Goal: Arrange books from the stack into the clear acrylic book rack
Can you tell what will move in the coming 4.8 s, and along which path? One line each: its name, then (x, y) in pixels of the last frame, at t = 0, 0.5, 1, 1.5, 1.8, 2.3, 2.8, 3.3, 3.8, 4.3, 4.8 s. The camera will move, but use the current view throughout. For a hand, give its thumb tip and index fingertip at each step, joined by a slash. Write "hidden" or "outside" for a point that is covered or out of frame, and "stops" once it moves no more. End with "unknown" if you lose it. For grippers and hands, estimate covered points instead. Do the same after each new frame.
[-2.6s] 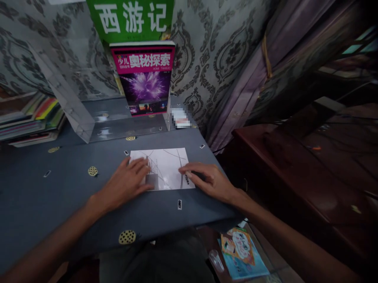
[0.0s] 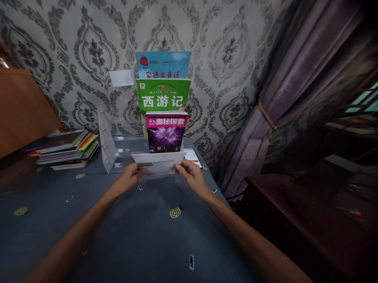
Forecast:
white booklet with grey lines: (158, 164) (162, 141) (165, 148) (166, 147) (166, 148) (166, 148) (167, 152) (164, 162) stops
left hand: (147, 169)/(150, 166) (147, 149)/(151, 141) (148, 151)/(150, 152) (150, 150)/(151, 150) (149, 150)/(150, 151) (150, 152)/(148, 150) (151, 156)/(148, 153) (151, 162)/(151, 155) (105, 153)/(108, 151) (78, 143)/(65, 137) (68, 152)/(67, 146)
right hand: (175, 164)/(174, 169) (175, 143)/(175, 147) (179, 147)/(180, 148) (182, 147)/(182, 148) (183, 147)/(182, 149) (184, 146)/(183, 148) (186, 143)/(185, 146) (202, 126)/(198, 131) (125, 210)/(128, 217) (127, 218)/(128, 224) (127, 216)/(127, 224)

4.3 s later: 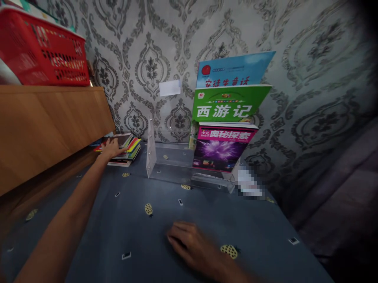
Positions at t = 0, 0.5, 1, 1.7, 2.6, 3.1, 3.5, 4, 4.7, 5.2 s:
blue book with brown back cover: (120, 141) (118, 143) (117, 145) (116, 148) (116, 163) (122, 189) (147, 218) (168, 223) (204, 239) (207, 242)
left hand: (128, 146)/(118, 139) (119, 152)/(119, 147) (118, 153)/(118, 151) (117, 154)/(120, 152) (120, 175)/(127, 165) (133, 198)/(136, 191) (144, 197)/(144, 193) (146, 204)/(145, 198) (162, 208)/(169, 203) (167, 217)/(173, 204)
right hand: (169, 237)/(169, 245) (169, 235)/(168, 244) (169, 236)/(168, 244) (169, 235)/(168, 242) (169, 235)/(167, 243) (169, 234)/(169, 243) (174, 224)/(168, 226) (165, 246)/(163, 249) (162, 229)/(159, 224) (170, 227)/(167, 214)

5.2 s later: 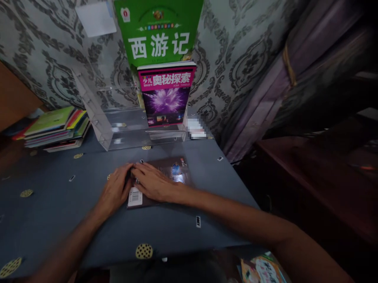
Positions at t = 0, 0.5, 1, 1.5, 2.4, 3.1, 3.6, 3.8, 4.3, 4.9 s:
blue book with brown back cover: (159, 182) (160, 183) (158, 182) (158, 183) (161, 180) (161, 179) (170, 162) (163, 167) (164, 188) (169, 181)
left hand: (130, 178)/(134, 165) (131, 178)/(134, 166) (126, 166)/(131, 156) (132, 170)/(135, 166) (183, 196)/(198, 193) (164, 198)/(177, 185) (155, 163)/(159, 164) (147, 149)/(150, 154) (145, 170)/(142, 176) (145, 167)/(147, 167)
right hand: (134, 184)/(129, 176) (183, 169)/(175, 163) (139, 197)/(128, 191) (157, 194)/(149, 190) (185, 154)/(176, 154) (183, 157)/(175, 157) (200, 148)/(180, 153) (190, 173)/(178, 168) (180, 178)/(173, 175) (180, 165)/(180, 156)

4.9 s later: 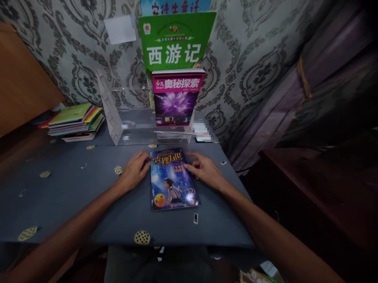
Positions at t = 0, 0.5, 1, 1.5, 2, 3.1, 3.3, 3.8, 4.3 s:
blue book with brown back cover: (172, 178) (173, 179) (173, 178) (171, 177) (172, 176) (170, 178) (173, 178) (173, 179) (171, 168)
left hand: (150, 162)/(152, 162) (148, 167)/(152, 164) (153, 165)/(155, 163) (180, 175)/(189, 175) (181, 208)/(200, 217) (158, 166)/(158, 159) (157, 166)/(156, 157) (158, 161)/(157, 159) (164, 151)/(162, 150)
right hand: (184, 163)/(184, 155) (145, 172)/(143, 156) (182, 146)/(175, 145) (185, 144)/(177, 144) (181, 150)/(174, 147) (177, 187)/(177, 167) (172, 173)/(174, 156) (172, 164)/(175, 151) (184, 153)/(186, 148)

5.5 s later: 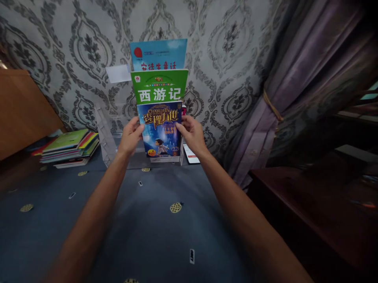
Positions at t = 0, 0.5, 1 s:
left hand: (147, 123)/(147, 118) (149, 124)/(150, 119) (149, 133)/(148, 133)
right hand: (175, 122)/(175, 121) (175, 123)/(178, 122) (175, 132)/(180, 132)

